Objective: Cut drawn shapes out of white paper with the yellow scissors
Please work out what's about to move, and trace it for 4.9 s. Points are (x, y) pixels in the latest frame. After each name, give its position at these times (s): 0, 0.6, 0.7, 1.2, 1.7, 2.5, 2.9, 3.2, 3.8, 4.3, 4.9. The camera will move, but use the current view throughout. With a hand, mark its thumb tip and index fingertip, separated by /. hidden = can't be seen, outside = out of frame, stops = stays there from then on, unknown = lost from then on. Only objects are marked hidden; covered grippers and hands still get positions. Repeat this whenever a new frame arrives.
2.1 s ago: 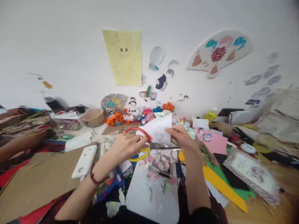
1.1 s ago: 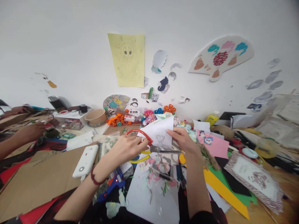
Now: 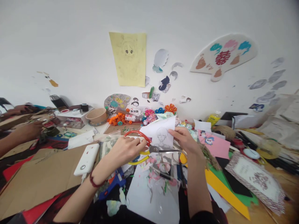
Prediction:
scissors with yellow and red handles: (150, 149) (150, 149) (150, 149) (150, 149) (150, 153) (146, 158) (131, 146) (135, 142) (141, 140) (154, 132) (162, 135)
white paper with pencil drawing: (161, 133) (161, 133) (161, 133) (161, 133) (161, 133) (165, 127) (161, 129) (157, 133) (158, 131) (171, 123) (174, 119)
left hand: (146, 146)/(144, 143) (146, 146)/(142, 145) (145, 145)/(141, 145) (142, 144)/(143, 144) (138, 146)/(142, 148) (141, 164)/(141, 156) (139, 145)/(138, 139) (149, 142)/(141, 140) (152, 137)/(145, 135) (163, 128)/(155, 125) (160, 136)/(158, 131)
right hand: (168, 130)/(176, 138) (169, 130)/(176, 138) (169, 130)/(176, 138) (169, 130)/(175, 139) (170, 129)/(176, 138) (175, 127)/(171, 125) (170, 131)/(167, 125) (164, 135)/(162, 133) (161, 137)/(160, 133) (170, 130)/(169, 131) (182, 120)/(177, 120)

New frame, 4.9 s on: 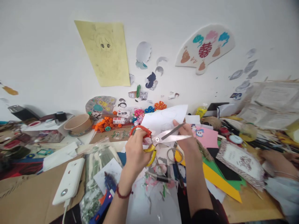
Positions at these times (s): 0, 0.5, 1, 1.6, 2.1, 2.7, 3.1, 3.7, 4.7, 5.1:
scissors with yellow and red handles: (154, 141) (151, 151) (152, 148) (153, 148) (152, 148) (153, 148) (152, 150) stops
white paper with pencil drawing: (164, 121) (159, 130) (160, 128) stops
left hand: (152, 142)/(149, 137) (146, 145)/(144, 148) (145, 143)/(145, 143) (147, 144)/(146, 142) (147, 143)/(147, 142) (148, 144)/(146, 143) (144, 144)/(145, 144) stops
right hand: (173, 121)/(168, 121) (168, 127)/(161, 127) (169, 126)/(163, 125) stops

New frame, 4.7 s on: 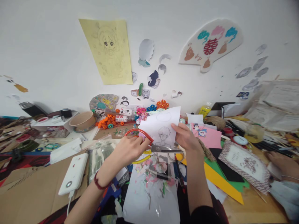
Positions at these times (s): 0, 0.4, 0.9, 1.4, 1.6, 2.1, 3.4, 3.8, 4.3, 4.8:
scissors with yellow and red handles: (152, 148) (152, 148) (126, 146) (132, 155) (134, 158) (140, 152) (138, 149) (139, 147) (137, 145) (137, 145)
white paper with pencil drawing: (162, 127) (162, 127) (161, 126) (161, 120) (161, 117) (158, 121) (160, 123) stops
left hand: (146, 142)/(146, 142) (147, 143)/(146, 143) (129, 149)/(126, 145) unknown
right hand: (171, 124)/(166, 122) (171, 125)/(166, 122) (171, 123)/(166, 120) (167, 122)/(167, 113) (162, 124)/(166, 112) (157, 126)/(163, 115) (158, 127)/(166, 115) stops

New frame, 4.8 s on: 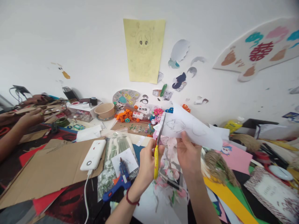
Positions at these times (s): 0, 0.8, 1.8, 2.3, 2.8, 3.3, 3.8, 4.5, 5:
scissors with yellow and red handles: (156, 144) (157, 143) (154, 159) (153, 159) (149, 161) (144, 163) (150, 165) (155, 161) (159, 159)
white paper with pencil drawing: (187, 127) (187, 127) (194, 137) (190, 140) (184, 139) (185, 139) (186, 134) (181, 136) (198, 124)
left hand: (162, 145)/(160, 152) (163, 144)/(160, 152) (155, 157)/(166, 168) (158, 159)/(158, 164) unknown
right hand: (183, 131)/(196, 121) (183, 131)/(198, 121) (203, 134)/(202, 132) (197, 138)/(195, 141) (193, 136)/(191, 142) (193, 136)/(191, 142) (197, 132)/(192, 130) (191, 133)/(186, 130) (204, 128)/(202, 119)

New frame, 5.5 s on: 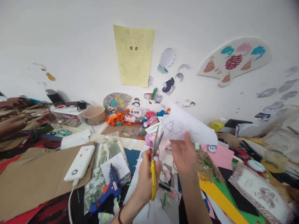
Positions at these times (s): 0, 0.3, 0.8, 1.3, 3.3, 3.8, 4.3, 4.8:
scissors with yellow and red handles: (152, 158) (153, 157) (152, 153) (152, 152) (153, 154) (152, 153) (150, 163) (148, 174)
white paper with pencil drawing: (183, 126) (183, 128) (182, 129) (182, 129) (183, 130) (183, 130) (183, 128) (169, 146)
left hand: (157, 160)/(155, 156) (158, 156)/(157, 157) (156, 153)/(155, 154) stops
right hand: (188, 130)/(188, 120) (184, 132)/(184, 122) (181, 132)/(186, 123) (181, 133)/(185, 123) (183, 133)/(189, 124) (183, 133)/(188, 124) (183, 132)/(186, 122) (176, 143)/(173, 137)

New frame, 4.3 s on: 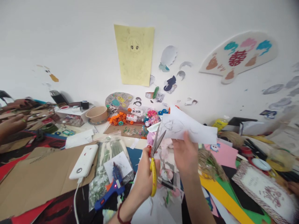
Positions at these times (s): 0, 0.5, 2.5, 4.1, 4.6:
scissors with yellow and red handles: (153, 162) (151, 173) hidden (151, 152) (151, 151)
white paper with pencil drawing: (185, 127) (172, 145) (186, 126) (183, 129) (184, 129)
right hand: (185, 130)/(188, 121) (179, 142)/(175, 136) (182, 131)/(193, 120) (178, 131)/(185, 122) (178, 131)/(185, 122)

